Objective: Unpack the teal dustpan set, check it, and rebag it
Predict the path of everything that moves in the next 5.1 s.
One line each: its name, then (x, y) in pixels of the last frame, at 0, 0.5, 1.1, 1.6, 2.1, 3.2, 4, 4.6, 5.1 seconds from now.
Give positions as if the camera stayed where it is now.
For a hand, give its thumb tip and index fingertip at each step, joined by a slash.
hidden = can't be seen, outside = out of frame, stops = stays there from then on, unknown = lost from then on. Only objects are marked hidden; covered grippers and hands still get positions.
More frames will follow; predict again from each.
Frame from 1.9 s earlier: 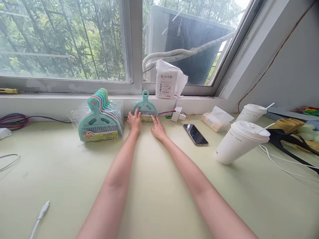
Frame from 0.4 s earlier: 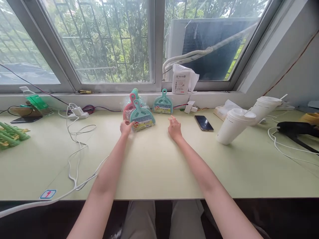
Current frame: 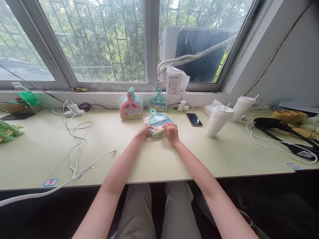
teal dustpan: (159, 122) (157, 118) (160, 126) (163, 125) (165, 123) (160, 134) (158, 139) (160, 140) (162, 139)
teal hand brush with blue bristles: (158, 121) (156, 118) (159, 126) (162, 125) (164, 123) (159, 133) (158, 136) (161, 135) (161, 134)
colorful paper label card: (158, 131) (163, 126) (165, 130) (169, 129) (170, 126) (195, 130) stops
clear plastic bag: (158, 123) (157, 119) (156, 124) (137, 119) (113, 126) stops
left hand: (154, 127)/(153, 125) (153, 127)/(153, 121) (150, 128)/(148, 125) (127, 124)/(126, 122) (118, 117)/(120, 115) (155, 126)/(155, 131) (156, 126)/(157, 130) (157, 127)/(157, 132) (158, 131)/(158, 127)
right hand: (165, 126)/(163, 128) (165, 124)/(165, 126) (166, 125)/(169, 122) (169, 124)/(172, 122) (171, 123)/(173, 122) (178, 121)/(171, 123) (161, 128)/(161, 132) (165, 126)/(162, 131) (163, 125)/(162, 131)

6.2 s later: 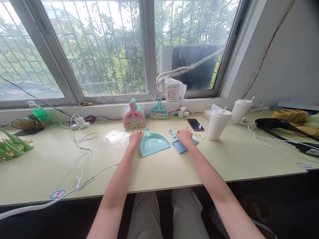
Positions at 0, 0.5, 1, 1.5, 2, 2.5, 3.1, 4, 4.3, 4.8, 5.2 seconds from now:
teal dustpan: (154, 143) (151, 143) (173, 145) (173, 144) (172, 143) (173, 142) (171, 139) (147, 129) (148, 129) (157, 131) (162, 133)
teal hand brush with blue bristles: (180, 142) (180, 139) (172, 143) (172, 143) (172, 143) (172, 142) (168, 137) (146, 129) (147, 129) (156, 131) (161, 132)
colorful paper label card: (197, 135) (197, 135) (197, 135) (197, 135) (197, 135) (197, 135) (197, 135) (166, 147) (166, 146) (166, 137) (167, 138)
left hand: (143, 132)/(143, 137) (141, 135)/(142, 137) (161, 141)/(165, 136) (157, 142)/(161, 141) (157, 142)/(161, 143) (157, 142)/(161, 144) (167, 136)/(165, 128) (146, 131)/(142, 129) (146, 131)/(143, 130) (154, 134)/(150, 131) (163, 137)/(158, 132)
right hand: (178, 133)/(178, 134) (177, 133)/(178, 130) (166, 139)/(166, 136) (165, 141)/(165, 138) (166, 141)/(165, 141) (167, 141)/(166, 141) (168, 130)/(168, 128) (167, 141)/(167, 136) (168, 139)/(169, 133) (170, 132)/(170, 128) (170, 131)/(171, 130)

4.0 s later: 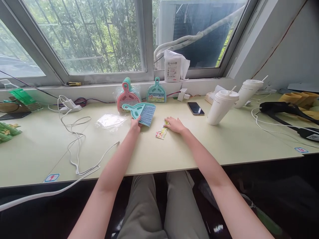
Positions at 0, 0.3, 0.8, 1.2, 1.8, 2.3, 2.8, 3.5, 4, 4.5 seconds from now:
teal dustpan: (142, 112) (143, 112) (154, 115) (159, 117) (158, 114) (157, 114) (158, 114) (163, 113) (160, 118) (158, 119)
teal hand brush with blue bristles: (142, 112) (142, 112) (152, 114) (158, 116) (157, 113) (156, 113) (157, 114) (161, 112) (158, 118) (157, 119)
colorful paper label card: (162, 131) (163, 130) (162, 121) (163, 122) (161, 118) (160, 118) (160, 118) (165, 116) (165, 119) (163, 121)
clear plastic bag: (111, 121) (111, 121) (111, 121) (111, 121) (111, 121) (111, 121) (111, 121) (135, 111) (135, 113) (133, 110)
left hand: (141, 115)/(136, 113) (141, 115)/(138, 113) (150, 117)/(146, 114) (160, 121)/(154, 115) (158, 120)/(153, 112) (155, 119)/(151, 110) (152, 115)/(151, 114) (141, 120)/(147, 123) (143, 122)/(142, 121) (135, 117)/(137, 118)
right hand: (164, 125)/(164, 120) (164, 123)/(166, 117) (167, 116)/(168, 111) (167, 115)/(169, 113) (164, 115)/(165, 113) (162, 117)/(162, 116) (163, 117)/(163, 116) (167, 116)/(168, 114) (166, 119)/(165, 116) (165, 120)/(164, 118)

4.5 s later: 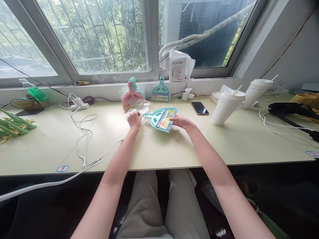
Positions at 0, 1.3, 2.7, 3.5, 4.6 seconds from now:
teal dustpan: (162, 118) (165, 107) (166, 104) stops
teal hand brush with blue bristles: (160, 118) (164, 107) (165, 104) stops
colorful paper label card: (167, 119) (167, 112) (169, 111) stops
clear plastic bag: (138, 109) (151, 99) (159, 99) (162, 99) (162, 100)
left hand: (140, 115)/(141, 116) (149, 109)/(152, 107) (159, 111)/(165, 111) (163, 115)/(158, 108) (161, 117)/(167, 113)
right hand: (169, 119)/(167, 117) (168, 112)/(169, 111) stops

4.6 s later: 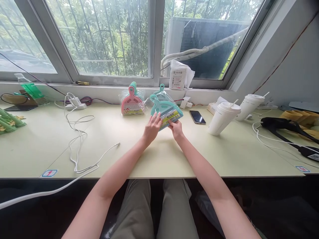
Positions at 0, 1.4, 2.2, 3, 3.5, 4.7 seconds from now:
teal dustpan: (165, 111) (154, 120) (155, 120) (162, 115) (165, 113) (169, 111)
teal hand brush with blue bristles: (165, 111) (153, 118) (154, 118) (162, 114) (164, 113) (168, 111)
clear plastic bag: (162, 108) (150, 115) (151, 116) (157, 111) (161, 110) (168, 112)
left hand: (160, 123)/(166, 120) (159, 123)/(163, 113) (160, 123)/(162, 113) (159, 120)/(161, 112) (161, 119)/(157, 113) (166, 122)/(163, 116)
right hand: (167, 118)/(169, 118) (161, 123)/(161, 122) (161, 123)/(161, 121) (165, 119)/(166, 119) (168, 118)/(169, 117) (172, 117)/(173, 116)

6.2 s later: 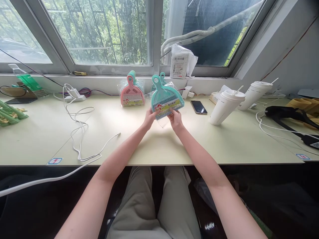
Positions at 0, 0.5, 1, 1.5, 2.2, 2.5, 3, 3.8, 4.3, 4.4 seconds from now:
clear plastic bag: (165, 102) (165, 101) (164, 101) (159, 103) (165, 101) stops
left hand: (161, 110)/(159, 104) (161, 110)/(159, 104) (160, 109)/(158, 103) (140, 99)/(155, 98) (160, 109)/(158, 104) stops

